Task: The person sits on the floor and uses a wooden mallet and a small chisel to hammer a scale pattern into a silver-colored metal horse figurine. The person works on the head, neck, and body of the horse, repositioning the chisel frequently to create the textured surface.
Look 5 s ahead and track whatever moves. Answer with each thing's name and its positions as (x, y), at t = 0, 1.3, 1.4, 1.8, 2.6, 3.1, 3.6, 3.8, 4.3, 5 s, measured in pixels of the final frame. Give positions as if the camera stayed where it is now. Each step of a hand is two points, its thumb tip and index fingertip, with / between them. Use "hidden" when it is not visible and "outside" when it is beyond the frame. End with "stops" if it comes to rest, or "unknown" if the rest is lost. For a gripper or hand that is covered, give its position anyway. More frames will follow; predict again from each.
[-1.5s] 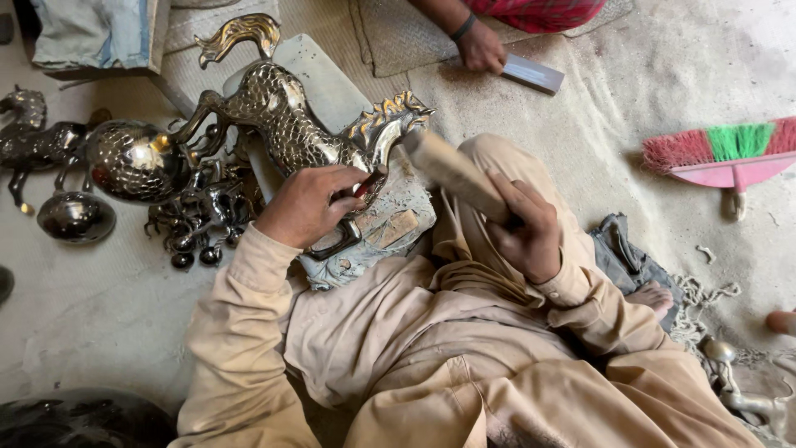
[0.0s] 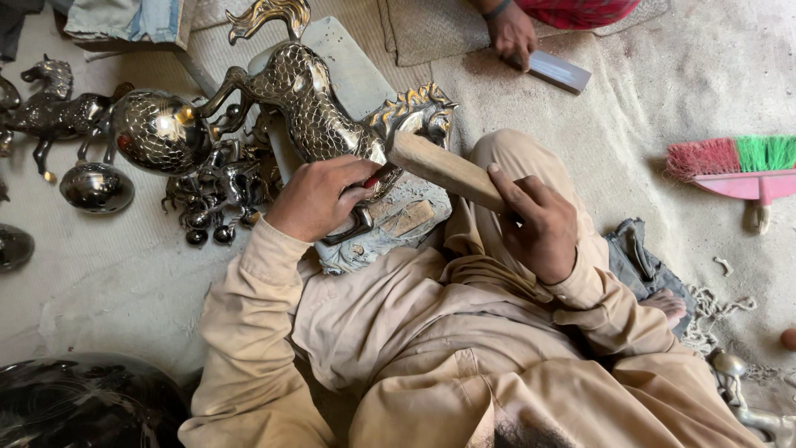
wooden mallet stick: (479, 187) (471, 176) (459, 175) (456, 178) (448, 163) (459, 165) (444, 152) (435, 154) (449, 152) (439, 162)
small chisel with red band: (374, 179) (361, 186) (362, 183) (359, 183) (350, 179) (342, 173) (337, 178) (336, 179) (337, 176) (333, 184)
left hand: (368, 191)/(378, 166) (364, 199)/(364, 175) (363, 199)/(363, 171) (362, 201)/(360, 177) (355, 200)/(352, 172) (349, 198)/(341, 175) (347, 198)/(343, 169) (347, 197)/(340, 173) (347, 197)/(339, 175) (341, 203)/(334, 177)
right hand: (505, 212)/(495, 169) (500, 203)/(487, 153) (498, 200)/(477, 159) (498, 201)/(472, 158) (483, 193)/(463, 142) (477, 182)/(454, 140) (471, 180)/(441, 127) (464, 178)/(437, 126) (461, 173)/(435, 128) (461, 178)/(427, 137)

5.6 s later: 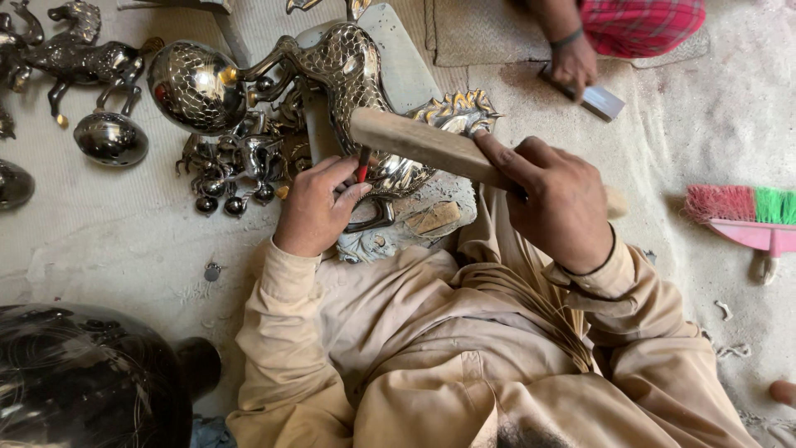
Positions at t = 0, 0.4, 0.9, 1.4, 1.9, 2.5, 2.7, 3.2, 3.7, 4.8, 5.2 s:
large silver horse figurine on a ball base: (358, 105) (358, 105) (358, 105) (358, 105) (358, 105) (358, 105) (358, 105) (358, 105) (358, 105) (373, 124) (384, 114)
wooden mallet stick: (485, 162) (485, 162) (477, 155) (479, 170) (489, 166) (482, 173) (485, 169) (488, 165) (611, 202) (616, 251) (616, 251)
small chisel with red band: (363, 168) (363, 169) (357, 172) (358, 177) (356, 174) (358, 181) (355, 174) (329, 174) (261, 168) (293, 52) (291, 100)
left hand: (366, 186)/(366, 159) (366, 189)/(364, 160) (363, 191)/(359, 166) (364, 193)/(360, 166) (363, 197)/(361, 170) (363, 200)/(360, 178) (360, 199)/(360, 172) (338, 188)/(335, 168) (275, 171)/(272, 162) (290, 65)/(279, 70) (296, 112)/(288, 112)
right hand: (501, 182)/(476, 136) (503, 183)/(477, 137) (503, 180)/(483, 128) (501, 188)/(474, 144) (506, 182)/(483, 139) (497, 187)/(474, 147) (497, 184)/(478, 143) (521, 193)/(497, 143) (608, 224)/(631, 195) (480, 152)/(504, 125) (489, 78)/(500, 42)

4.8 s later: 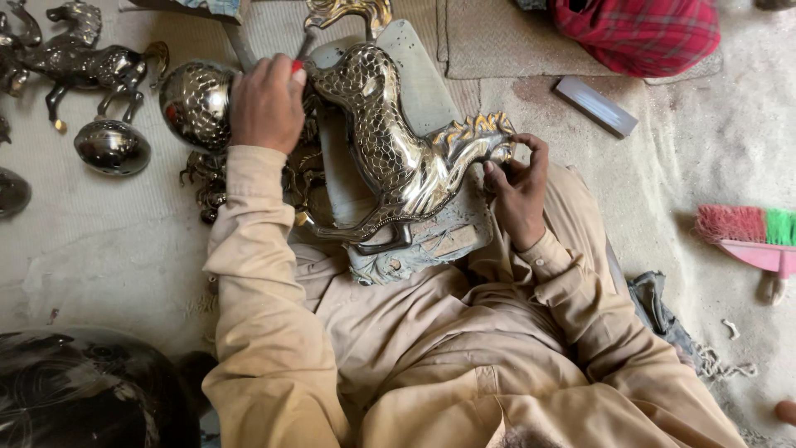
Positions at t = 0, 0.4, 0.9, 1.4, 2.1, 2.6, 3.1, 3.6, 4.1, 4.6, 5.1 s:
large silver horse figurine on a ball base: (383, 137) (395, 127) (372, 130) (364, 145) (368, 134) (374, 148) (385, 114) (398, 107) (379, 116) (393, 105) (393, 105)
wooden mallet stick: (616, 268) (616, 268) (616, 268) (616, 268) (616, 268) (616, 268) (616, 268) (616, 268) (616, 268) (616, 268) (595, 227)
small chisel with red band: (300, 59) (298, 109) (275, 353) (286, 344) (301, 331) (270, 148) (268, 77) (297, 79) (264, 107) (352, 169) (401, 163)
left hand: (297, 71)/(285, 76) (302, 121)/(294, 121) (266, 339)/(277, 335) (265, 348)/(282, 345) (305, 315)/(316, 314) (276, 154)/(272, 160) (275, 87)/(269, 85) (302, 84)/(296, 92) (269, 110)/(267, 116) (366, 179)/(362, 170) (427, 180)/(410, 158)
right hand: (490, 165)/(514, 139) (500, 90)/(513, 54) (485, 107)/(513, 65) (466, 140)/(459, 114) (477, 186)/(485, 151) (449, 201)/(468, 156) (453, 186)/(472, 142) (456, 183)/(487, 137) (440, 194)/(466, 142) (559, 193)/(565, 175) (586, 229)/(594, 225)

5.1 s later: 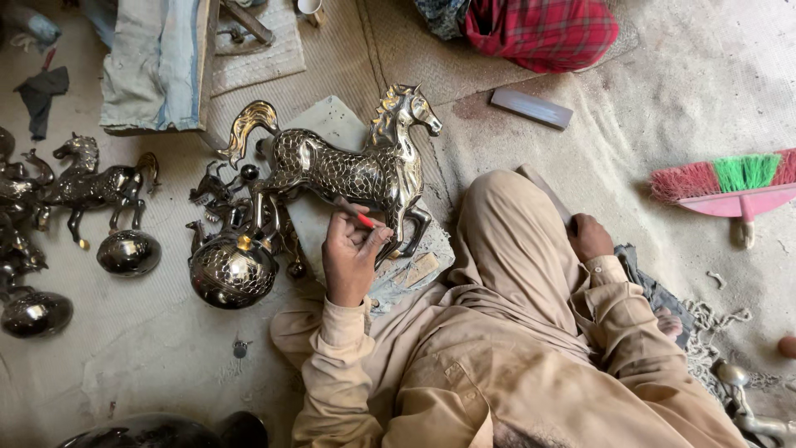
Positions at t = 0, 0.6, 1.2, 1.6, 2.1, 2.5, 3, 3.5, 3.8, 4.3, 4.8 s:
wooden mallet stick: (566, 221) (507, 186) (480, 192) (464, 195) (487, 204) (490, 208) (489, 218) (484, 220) (492, 223) stops
small chisel with red band: (361, 218) (385, 213) (388, 218) (388, 226) (391, 220) (392, 222) (395, 227) stops
left hand: (386, 228)/(367, 212) (402, 232)/(389, 203) (403, 232)/(390, 210) (402, 236)/(393, 215) (403, 236)/(396, 211) (400, 238)/(397, 213) (403, 239)/(399, 219) (403, 244)/(400, 220) (402, 245)/(403, 212) (403, 246)/(400, 217) (400, 246)/(397, 220)
right hand: (563, 221)/(570, 215) (528, 217)/(517, 161) (512, 192)/(472, 164) (521, 205)/(483, 167) (522, 208)/(485, 178) (523, 212)/(491, 182) (523, 221)/(493, 189) (520, 231)/(495, 194) (526, 234)/(499, 200) (522, 231)/(499, 198) (523, 238)/(499, 196)

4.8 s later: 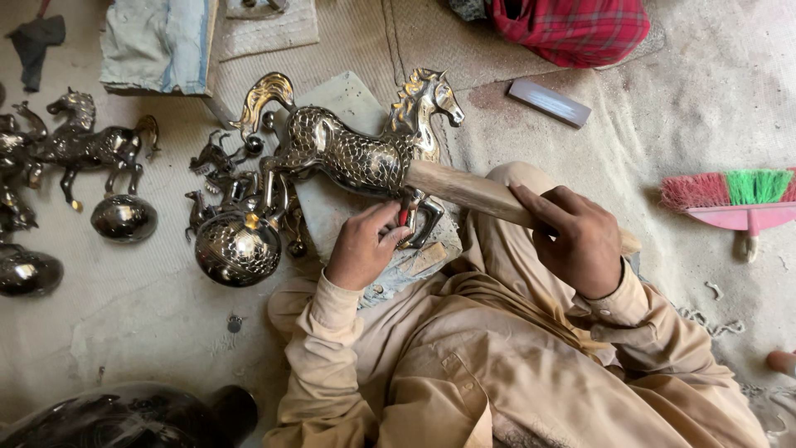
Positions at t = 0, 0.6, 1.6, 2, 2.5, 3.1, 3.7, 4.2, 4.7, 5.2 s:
wooden mallet stick: (517, 207) (509, 205) (504, 204) (507, 210) (504, 205) (509, 212) (510, 210) (505, 204) (431, 139) (419, 128)
small chisel with red band: (405, 213) (403, 215) (400, 219) (399, 220) (398, 221) (397, 225) (328, 212) (326, 164) (335, 160) (340, 159)
left hand: (407, 232)/(406, 206) (407, 234)/(404, 204) (405, 238)/(403, 208) (403, 237)/(400, 210) (401, 239)/(397, 213) (401, 242)/(402, 216) (345, 217)/(340, 202) (349, 170)/(333, 155) (358, 168)/(339, 155) (360, 168)/(347, 155)
right hand: (534, 231)/(514, 186) (529, 228)/(508, 184) (528, 229)/(501, 184) (528, 230)/(505, 183) (530, 232)/(502, 188) (531, 235)/(504, 187) (525, 247)/(519, 197) (504, 246)/(507, 202) (467, 152)/(432, 113) (441, 135)/(394, 106)

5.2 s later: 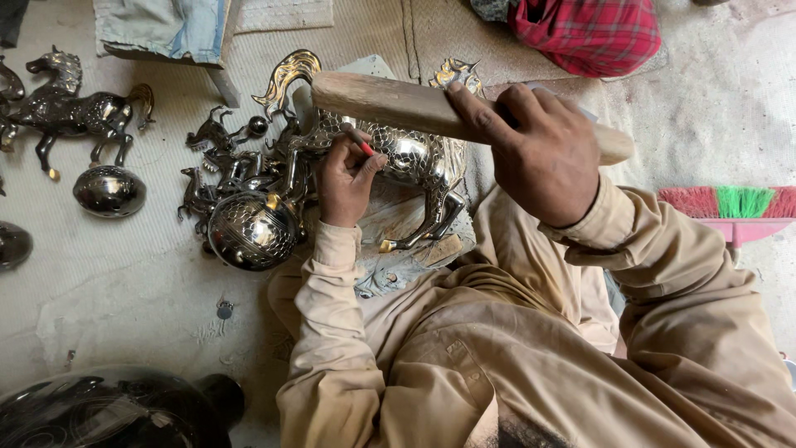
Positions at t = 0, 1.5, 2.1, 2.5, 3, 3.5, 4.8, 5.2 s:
wooden mallet stick: (473, 117) (479, 131) (472, 130) (476, 132) (501, 143) (500, 144) (490, 143) (501, 144)
small chisel with red band: (363, 146) (366, 148) (371, 150) (372, 152) (377, 153) stops
left hand: (384, 157)/(370, 142) (385, 158)/(372, 147) (390, 157)/(377, 149) (389, 159)/(376, 153) (393, 161)/(380, 157) (392, 158)/(376, 154) (393, 158)/(379, 150) (396, 157)/(381, 156)
right hand: (492, 127)/(452, 91) (500, 141)/(452, 105) (502, 142)/(458, 106) (503, 141)/(462, 104) (512, 151)/(465, 112) (512, 153)/(469, 115) stops

